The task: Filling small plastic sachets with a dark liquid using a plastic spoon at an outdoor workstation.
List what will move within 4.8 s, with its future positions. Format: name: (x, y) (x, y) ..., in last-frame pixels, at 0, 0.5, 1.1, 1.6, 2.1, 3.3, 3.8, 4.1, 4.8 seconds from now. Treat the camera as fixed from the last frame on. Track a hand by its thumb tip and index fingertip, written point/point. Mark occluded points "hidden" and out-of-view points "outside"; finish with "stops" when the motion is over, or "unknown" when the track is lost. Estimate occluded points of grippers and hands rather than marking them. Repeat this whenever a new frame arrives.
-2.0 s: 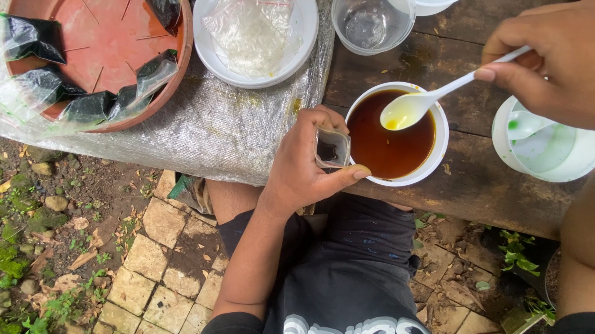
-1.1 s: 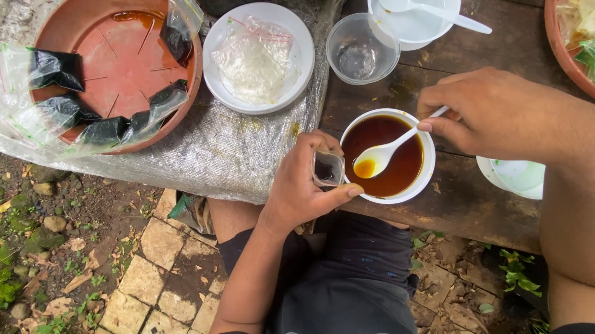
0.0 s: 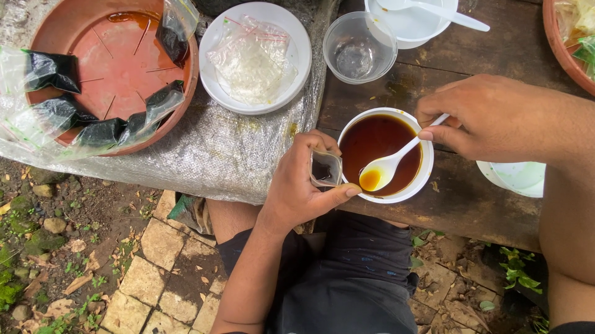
yellow-stained white plastic spoon: (403, 151) (421, 125) (384, 138) (393, 139) (427, 130) (417, 132) (420, 128) (427, 114) (382, 148)
right hand: (424, 137)/(437, 140) (450, 111)/(457, 113) (420, 126)/(427, 116) (428, 131)/(432, 116) (458, 116)/(473, 123) (441, 117)/(457, 126) (449, 116)/(467, 120) (461, 99)/(471, 104) (422, 139)/(420, 133)

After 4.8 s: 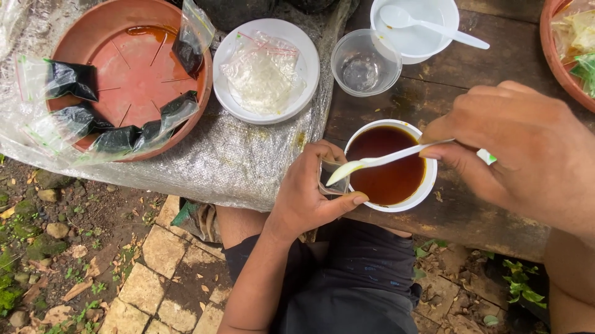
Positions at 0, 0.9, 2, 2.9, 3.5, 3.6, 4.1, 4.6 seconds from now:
small clear sachet of dark liquid: (332, 178) (331, 177) (330, 176) (330, 184) (323, 177) stops
yellow-stained white plastic spoon: (389, 158) (415, 132) (416, 128) (384, 149) (390, 150) (400, 146) (415, 174) (411, 174)
left hand: (364, 198)/(335, 162) (362, 193)/(331, 163) (361, 194)/(332, 154) (363, 196)/(332, 157) (353, 190)/(327, 155) (351, 189)/(328, 156) (344, 185)/(321, 169) (352, 193)/(323, 168)
right hand: (427, 150)/(425, 143) (444, 120)/(457, 122) (451, 117)/(459, 115) (424, 145)/(425, 133) (431, 150)/(436, 141) (441, 148)/(446, 141) (436, 183)/(435, 180) (433, 185)/(429, 186)

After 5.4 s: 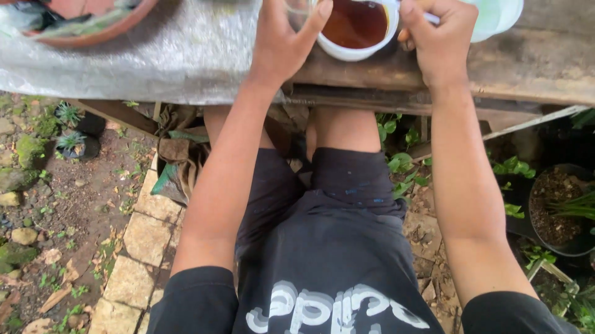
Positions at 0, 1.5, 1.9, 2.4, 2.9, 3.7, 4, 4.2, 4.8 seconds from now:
small clear sachet of dark liquid: (298, 9) (299, 2) (300, 1) outside outside outside outside outside outside
yellow-stained white plastic spoon: (395, 6) outside (389, 2) outside outside outside outside outside outside
left hand: (327, 9)/outside outside (334, 1)/outside outside outside outside outside outside outside
right hand: outside/(401, 19) outside outside outside outside outside outside outside outside

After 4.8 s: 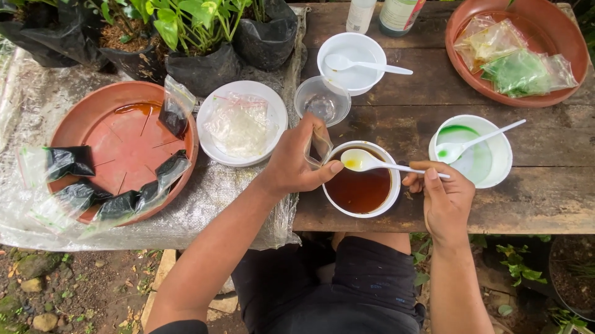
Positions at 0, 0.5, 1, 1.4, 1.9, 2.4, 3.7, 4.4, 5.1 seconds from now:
small clear sachet of dark liquid: (319, 148) (322, 153) (323, 153) (324, 154) (322, 154) (324, 152) (320, 152) (325, 159) (324, 157)
yellow-stained white plastic spoon: (391, 166) (392, 167) (392, 174) (391, 178) (390, 179) (392, 178) (393, 159) (380, 158) (354, 169)
left hand: (343, 164)/(322, 144) (345, 168)/(325, 145) (347, 170)/(326, 147) (348, 170)/(326, 146) (347, 170)/(326, 146) (350, 172)/(327, 147) (347, 173)/(323, 146) stops
right hand: (430, 167)/(412, 164) (431, 167)/(412, 165) (428, 171)/(411, 171) (427, 172)/(409, 174) (429, 174)/(411, 175) (430, 171)/(414, 173) (446, 162)/(423, 160) (424, 155)/(401, 159) (382, 172)/(358, 178)

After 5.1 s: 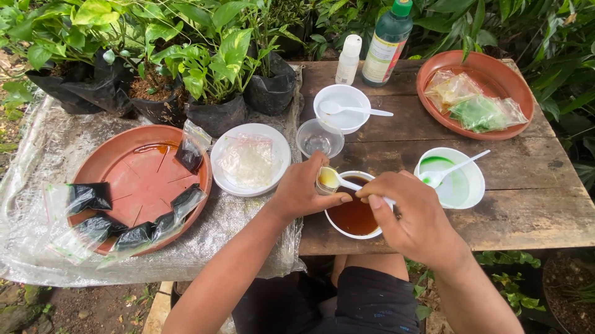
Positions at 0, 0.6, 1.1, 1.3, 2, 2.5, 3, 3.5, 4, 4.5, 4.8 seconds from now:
yellow-stained white plastic spoon: (355, 187) (390, 197) (387, 196) (387, 196) (385, 201) (385, 204) (385, 204) (387, 201) (394, 180) (368, 183) (370, 183)
right hand: (378, 188)/(358, 196) (428, 196)/(413, 197) (417, 196)/(404, 198) (416, 196)/(403, 198) (417, 196)/(403, 201) (416, 198)/(404, 203) (419, 199)/(408, 202) (422, 197)/(409, 201) (443, 183)/(428, 185) (413, 190)/(393, 191) (417, 191)/(394, 192)

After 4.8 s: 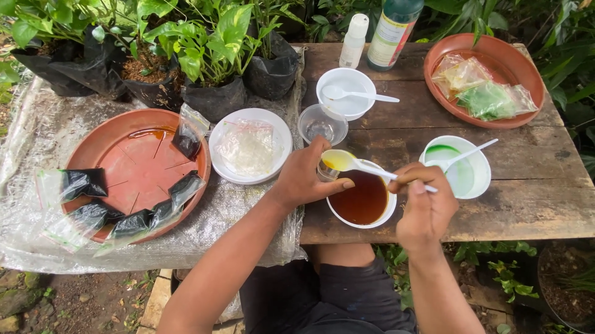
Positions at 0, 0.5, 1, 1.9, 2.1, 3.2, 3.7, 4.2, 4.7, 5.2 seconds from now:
small clear sachet of dark liquid: (327, 168) (322, 166) (317, 157) (296, 195) (297, 176) (301, 191) stops
yellow-stained white plastic spoon: (377, 172) (390, 184) (385, 184) (387, 187) (384, 191) (370, 193) stops
clean white plastic spoon: (361, 95) (361, 95) (361, 95) (361, 95) (361, 95) (353, 98) (362, 87) (367, 91) (356, 156) (345, 176)
left hand: (350, 184)/(328, 156) (347, 185)/(322, 164) (335, 170)/(316, 155) (271, 192)/(304, 161) (317, 196)/(302, 160) (323, 195)/(295, 184) (325, 194)/(297, 184) (327, 193)/(302, 181) (329, 193)/(301, 179) (328, 193)/(298, 171)
right hand: (425, 180)/(400, 181) (430, 183)/(415, 186) (423, 182)/(410, 187) (425, 184)/(413, 185) (414, 185)/(411, 181) (366, 103)/(376, 94) (376, 93)/(378, 89) (384, 96)/(385, 95) (379, 160)/(376, 149) (374, 184)/(370, 175)

